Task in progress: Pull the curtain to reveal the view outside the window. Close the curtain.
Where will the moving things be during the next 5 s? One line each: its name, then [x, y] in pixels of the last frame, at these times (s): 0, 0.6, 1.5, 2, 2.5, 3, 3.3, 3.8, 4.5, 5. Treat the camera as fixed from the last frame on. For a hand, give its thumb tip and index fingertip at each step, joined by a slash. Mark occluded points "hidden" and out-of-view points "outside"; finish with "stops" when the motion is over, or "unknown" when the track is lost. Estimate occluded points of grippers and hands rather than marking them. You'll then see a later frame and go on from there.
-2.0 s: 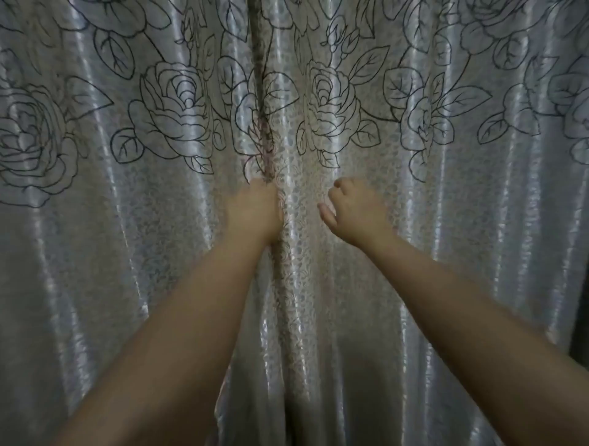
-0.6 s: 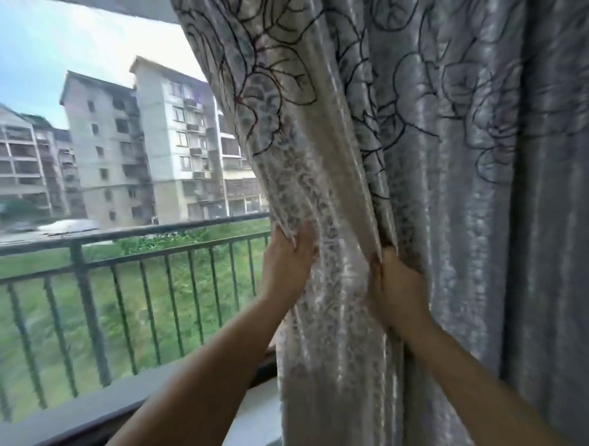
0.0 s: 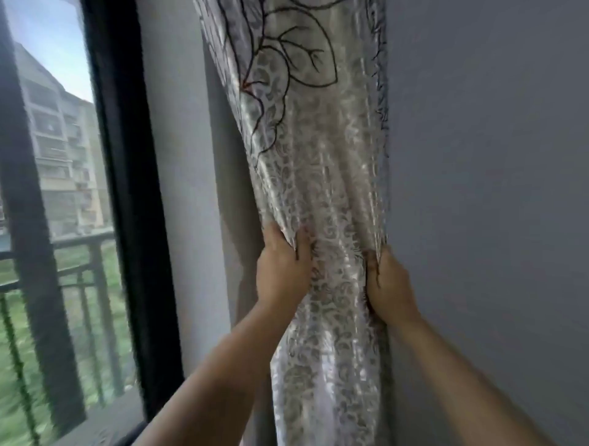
silver floral curtain panel: [318, 211] [358, 184] [360, 175] [373, 148] [366, 161] [365, 199] [348, 215] hidden hidden hidden
left hand: [298, 225]/[278, 224] [350, 201]/[336, 205] [347, 142]/[328, 144] [362, 138]/[352, 143] [351, 153]/[335, 145] [280, 207]/[283, 206] [161, 283]/[152, 270] unknown
right hand: [368, 247]/[367, 254] [392, 222]/[395, 226] [385, 127]/[392, 134] [397, 151]/[396, 153] [389, 150]/[385, 152] [343, 181]/[339, 169] [262, 250]/[257, 238] unknown

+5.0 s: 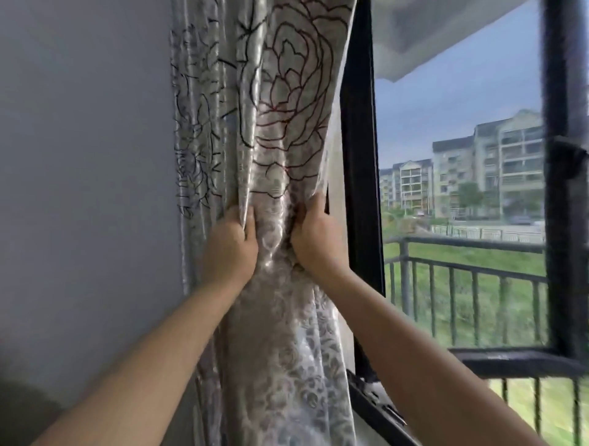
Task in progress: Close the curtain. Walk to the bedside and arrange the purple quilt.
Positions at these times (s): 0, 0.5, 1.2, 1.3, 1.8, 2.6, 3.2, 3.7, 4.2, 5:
silver floral curtain panel: [262, 216] [219, 220] [194, 215] [190, 213] [188, 215] [199, 213] [198, 212] [196, 236] [154, 344] hidden
left hand: [244, 203]/[249, 239] [210, 206]/[207, 209] [188, 211]/[186, 210] [185, 209]/[183, 210] [189, 221]/[186, 222] [196, 192]/[192, 198] [191, 229]/[188, 222] [181, 237]/[178, 231] outside unknown
right hand: [307, 220]/[307, 202] [247, 209]/[252, 207] [214, 210]/[220, 207] [210, 209]/[216, 207] [206, 217]/[207, 220] [219, 199]/[223, 200] [214, 212]/[218, 212] [197, 208]/[195, 199] [41, 259]/[37, 251] unknown

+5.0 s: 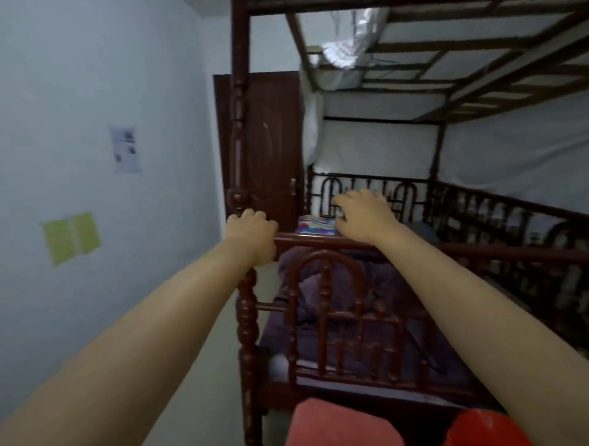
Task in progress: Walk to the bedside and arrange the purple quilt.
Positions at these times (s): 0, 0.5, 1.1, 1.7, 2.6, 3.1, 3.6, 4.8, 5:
purple velvet quilt: [359, 294] [359, 294] [359, 294] [359, 294] [359, 294] [359, 294] [379, 275] [391, 267] [396, 277]
left hand: [272, 238]/[268, 225] [143, 200]/[141, 195] [155, 200]/[158, 197] [234, 194]/[236, 192] [338, 222]/[343, 223] [372, 255]/[375, 258] [371, 284]/[377, 281] [388, 282]/[398, 281] [384, 291]/[400, 291]
right hand: [336, 217]/[335, 200] [179, 194]/[177, 183] [179, 197]/[183, 192] [252, 194]/[256, 192] [358, 236]/[363, 240] [379, 279]/[379, 285] [369, 300]/[378, 315] [396, 305]/[398, 317] [397, 312]/[385, 328]

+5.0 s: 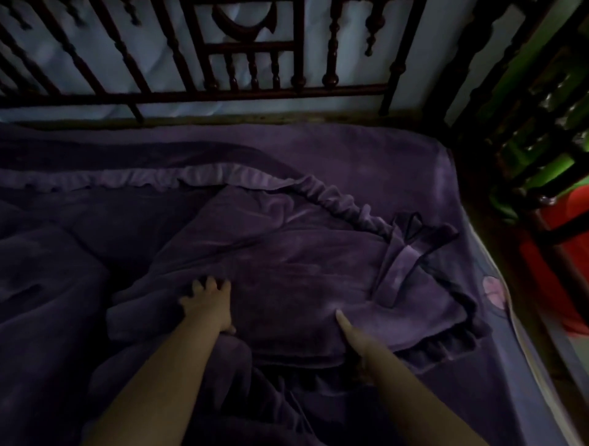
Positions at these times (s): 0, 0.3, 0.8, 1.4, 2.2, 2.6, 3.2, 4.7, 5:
purple velvet quilt: [184, 276] [200, 277] [299, 181] [268, 238] [247, 252] [161, 343] outside outside outside
left hand: [235, 326]/[227, 277] [241, 283]/[233, 297] [437, 55]/[423, 54] [340, 267]/[326, 237] [320, 293]/[305, 257] [268, 326]/[259, 323] outside outside outside
right hand: [333, 309]/[345, 343] [341, 276]/[347, 277] outside [382, 257]/[394, 251] [382, 281]/[397, 256] [338, 410]/[339, 411] outside outside outside

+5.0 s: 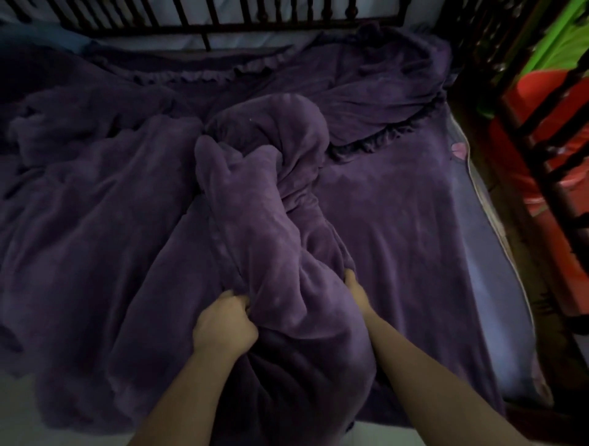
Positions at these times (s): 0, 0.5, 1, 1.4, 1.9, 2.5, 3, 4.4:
purple velvet quilt: [216, 216] [181, 314] [241, 353] [222, 295] [254, 256] [312, 289] [387, 426] [364, 246]
left hand: [242, 314]/[249, 308] [170, 403]/[174, 388] outside outside [344, 352]/[315, 329] [417, 388]/[414, 360] outside [473, 370]/[463, 357]
right hand: [345, 271]/[341, 276] outside/[578, 372] unknown

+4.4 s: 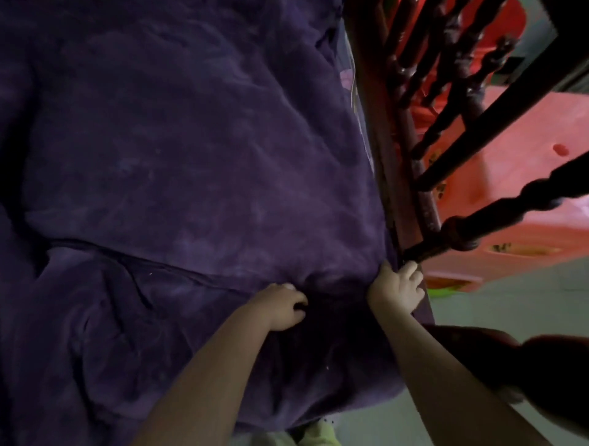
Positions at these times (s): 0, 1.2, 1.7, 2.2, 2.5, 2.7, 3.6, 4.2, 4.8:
purple velvet quilt: [184, 202] [232, 72] [234, 46] [229, 46] outside outside [101, 153] stops
left hand: [304, 312]/[307, 299] [271, 110]/[267, 88] [258, 63]/[249, 51] [257, 68]/[251, 60] [263, 16]/outside outside [271, 81]/[269, 49] [265, 112]/[261, 100] [71, 91]/[68, 98]
right hand: [385, 274]/[385, 259] [362, 18]/[361, 11] [329, 31]/[339, 32] outside outside outside [291, 37]/[299, 21] [312, 99]/[312, 86] [173, 65]/[178, 52]

